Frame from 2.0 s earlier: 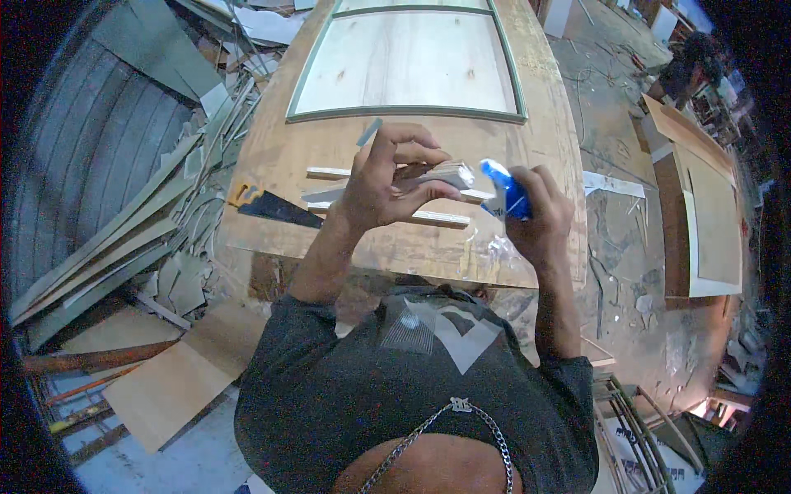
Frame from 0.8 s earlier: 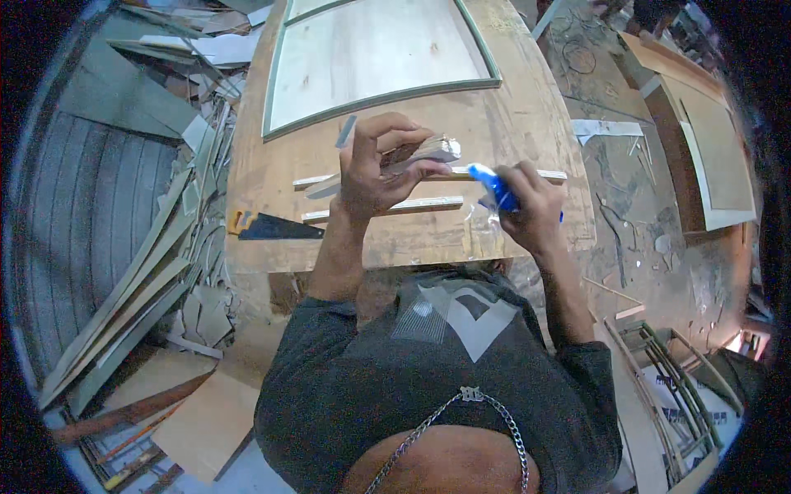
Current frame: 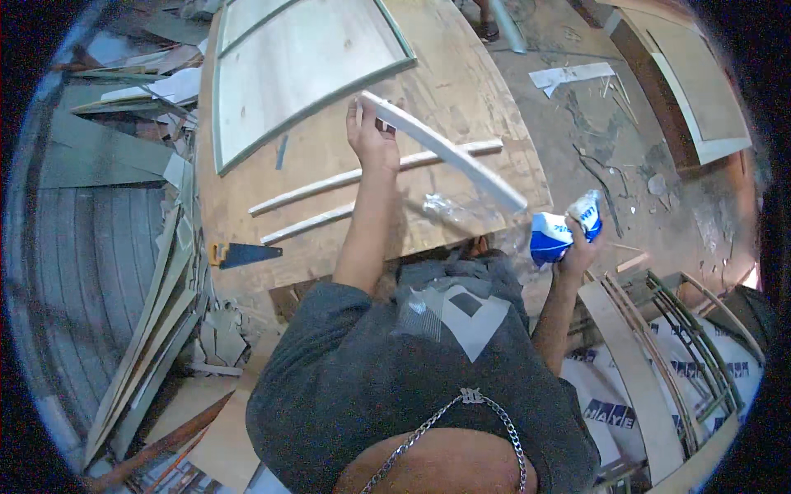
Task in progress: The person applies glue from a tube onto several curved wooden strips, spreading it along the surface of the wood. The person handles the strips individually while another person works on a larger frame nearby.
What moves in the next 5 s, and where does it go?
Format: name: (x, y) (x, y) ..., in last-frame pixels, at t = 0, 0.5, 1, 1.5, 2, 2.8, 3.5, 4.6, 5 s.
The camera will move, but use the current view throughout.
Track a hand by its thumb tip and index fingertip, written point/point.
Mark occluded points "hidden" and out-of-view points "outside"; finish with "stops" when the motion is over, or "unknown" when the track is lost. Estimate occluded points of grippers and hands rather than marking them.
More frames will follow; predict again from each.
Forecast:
blue and white glue pouch: (564, 232) (610, 249) (608, 231) (595, 236) (549, 232) (398, 226) (374, 218) (404, 219) (377, 202)
short plywood strip: (447, 148) (487, 160) (471, 188) (465, 207) (407, 206) stops
medium-length plywood strip: (334, 215) (334, 215) (334, 215) (334, 215) (324, 217) (307, 209) (301, 206) (291, 211) (286, 213)
left hand: (374, 100)/(359, 94) (407, 157)/(398, 152) (416, 198)/(394, 180) (426, 223)/(418, 198) (364, 213)/(351, 195) (322, 216)/(318, 200) (314, 213)/(309, 198) (309, 217)/(301, 200) (308, 218)/(301, 199)
right hand: (570, 215)/(588, 206) (619, 235)/(634, 232) (614, 215)/(631, 211) (599, 224)/(614, 214) (549, 213)/(566, 199) (411, 230)/(402, 199) (389, 213)/(378, 190) (398, 210)/(401, 169) (384, 201)/(376, 176)

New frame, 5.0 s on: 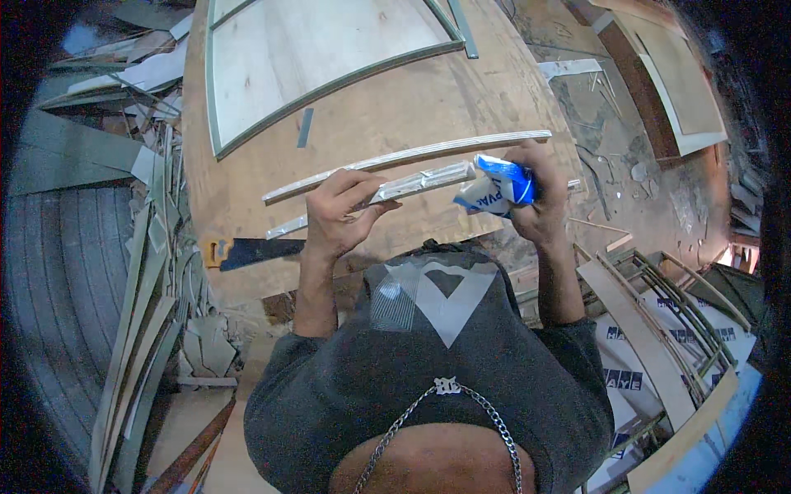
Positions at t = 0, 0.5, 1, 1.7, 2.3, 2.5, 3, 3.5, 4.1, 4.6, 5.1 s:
blue and white glue pouch: (501, 185) (499, 180) (491, 184) (488, 178) (492, 181) (480, 179) (475, 178) (488, 176) (479, 190) (491, 198) (487, 200)
medium-length plywood strip: (373, 195) (376, 196) (376, 194) (346, 206) (352, 200) (358, 200) (359, 201) (365, 198) (356, 193) (325, 208) (308, 214)
left hand: (388, 202)/(386, 179) (386, 202)/(385, 181) (383, 202)/(380, 180) (381, 205)/(378, 182) (375, 207)/(368, 185) (379, 208)/(374, 186) (380, 207)/(376, 186) (378, 207)/(373, 185) (370, 202)/(367, 176) stops
right hand: (504, 185)/(504, 158) (506, 186)/(506, 156) (503, 189)/(501, 159) (505, 185)/(492, 154) (503, 185)/(495, 157) (495, 185)/(487, 156) (496, 181)/(483, 154) (492, 182)/(491, 153) (492, 189)/(487, 168) (507, 187)/(489, 158) (505, 194)/(484, 165)

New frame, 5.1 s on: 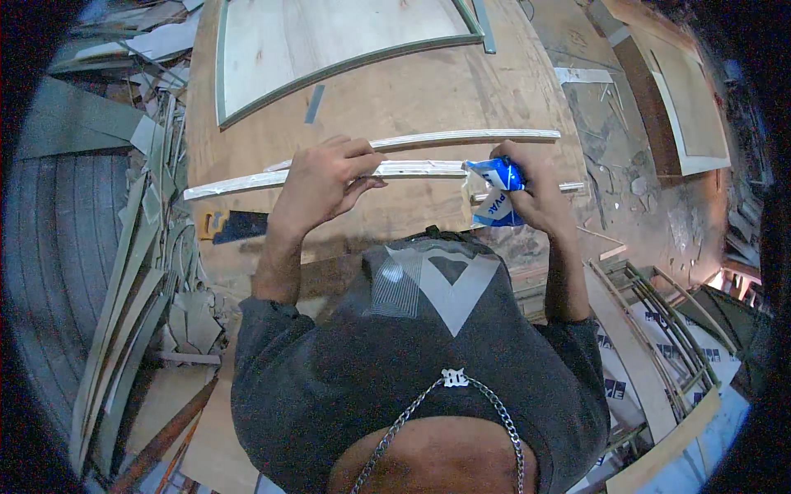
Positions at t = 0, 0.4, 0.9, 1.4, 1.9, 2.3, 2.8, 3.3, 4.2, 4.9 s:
blue and white glue pouch: (497, 190) (486, 188) (485, 183) (487, 176) (516, 184) (517, 164) (503, 165) (501, 158) (498, 151) (506, 154)
medium-length plywood strip: (329, 173) (307, 161) (297, 153) (298, 151) (251, 95) (338, 122) (342, 121) (345, 116) stops
left hand: (380, 178)/(381, 157) (376, 173)/(367, 161) (362, 158)/(354, 152) (365, 161)/(361, 149) (193, 95)/(193, 91) (236, 119)/(248, 117) (238, 120)/(251, 117) (238, 118)/(249, 116) (233, 122)/(247, 118) (233, 124)/(246, 119)
right hand: (515, 186)/(497, 155) (495, 192)/(482, 165) (490, 191)/(481, 162) (495, 176)/(481, 152) (521, 168)/(536, 145) (527, 165)/(543, 137) (510, 166)/(521, 143) (509, 161)/(519, 137) (513, 156)/(518, 132) (513, 154)/(523, 127)

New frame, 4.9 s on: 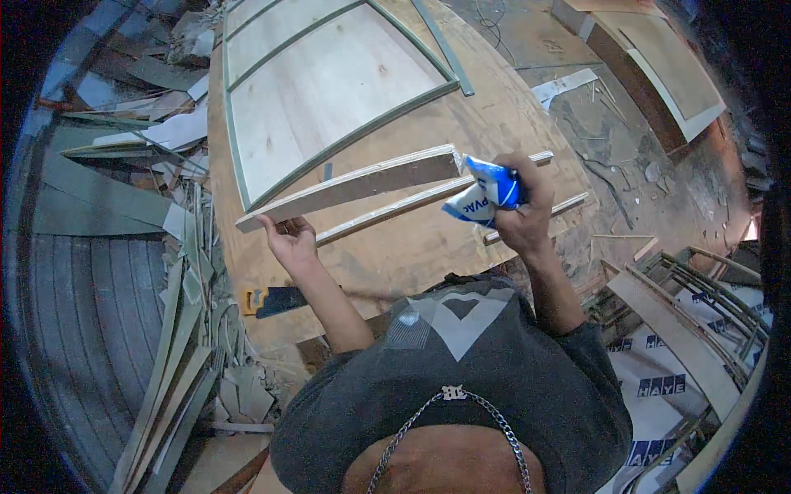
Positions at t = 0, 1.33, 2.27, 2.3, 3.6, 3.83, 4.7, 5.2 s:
blue and white glue pouch: (487, 193) (487, 178) (482, 186) (482, 184) (470, 204) (482, 189) (560, 240) (583, 244)
medium-length plywood strip: (350, 185) (348, 189) (346, 191) (345, 192) (341, 190) (344, 193) (395, 243) (400, 264)
left hand: (255, 213)/(266, 207) (260, 215)/(271, 210) (258, 216)/(268, 211) (258, 216)/(268, 211) (255, 219)/(265, 213) (257, 217)/(267, 213) (319, 254)/(326, 250) (351, 269)/(354, 270)
right hand: (494, 190)/(494, 164) (496, 179)/(493, 158) (486, 184)/(488, 166) (489, 182)/(489, 164) (480, 204)/(476, 185) (489, 192)/(487, 167) (562, 221)/(573, 208) (585, 227)/(599, 219)

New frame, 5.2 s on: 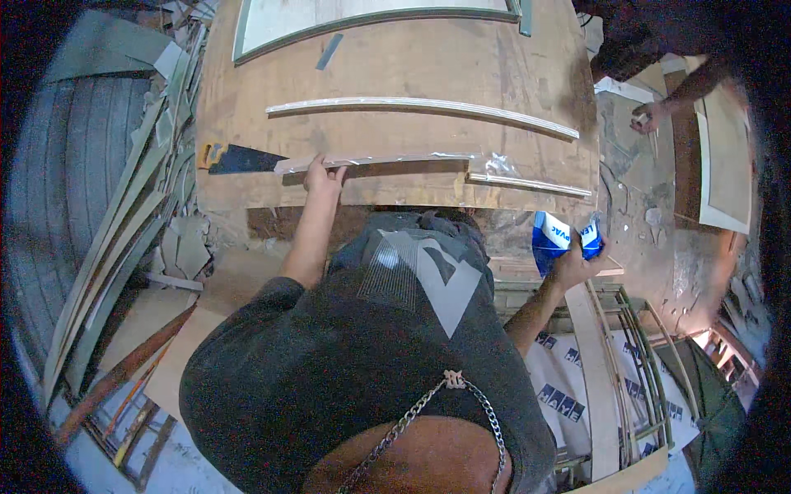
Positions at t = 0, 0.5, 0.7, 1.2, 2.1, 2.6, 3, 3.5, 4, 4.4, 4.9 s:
blue and white glue pouch: (565, 240) (552, 231) (549, 230) (508, 179) (280, 174) (259, 180) (260, 180) (266, 176) (260, 177) stops
medium-length plywood strip: (373, 161) (380, 155) (381, 151) (426, 8) stops
left hand: (321, 147)/(324, 149) (328, 145)/(326, 151) (337, 148)/(329, 151) (320, 152)/(327, 157) (302, 180)/(297, 169) (269, 173)/(251, 185) (272, 176)/(251, 188) (279, 170)/(254, 187) (279, 177)/(251, 200) (362, 164)/(318, 160) (362, 171)/(328, 159)
right hand: (575, 226)/(593, 228) (557, 217)/(578, 216) (558, 216)/(575, 214) (515, 172)/(519, 151) (380, 163)/(397, 127) (367, 190)/(375, 153) (378, 174)/(390, 141) (382, 173)/(392, 142) (438, 167)/(443, 139) (528, 193)/(534, 179) (538, 205)/(543, 200)

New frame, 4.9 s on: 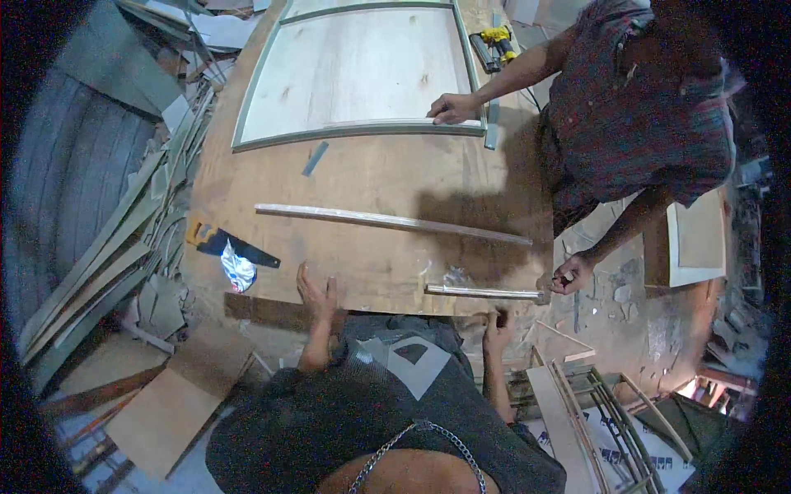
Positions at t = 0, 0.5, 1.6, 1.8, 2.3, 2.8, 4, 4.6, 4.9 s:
left hand: (331, 275)/(302, 262) (331, 282)/(311, 265) (309, 270)/(301, 256) (310, 269)/(303, 256) (312, 269)/(303, 257) stops
right hand: (491, 306)/(497, 301) (505, 325)/(517, 325) (487, 308)/(491, 308) (485, 311)/(494, 310) (493, 308)/(498, 310) (502, 316)/(497, 314) (495, 306)/(495, 303) (493, 312)/(495, 308) (498, 316)/(507, 315)

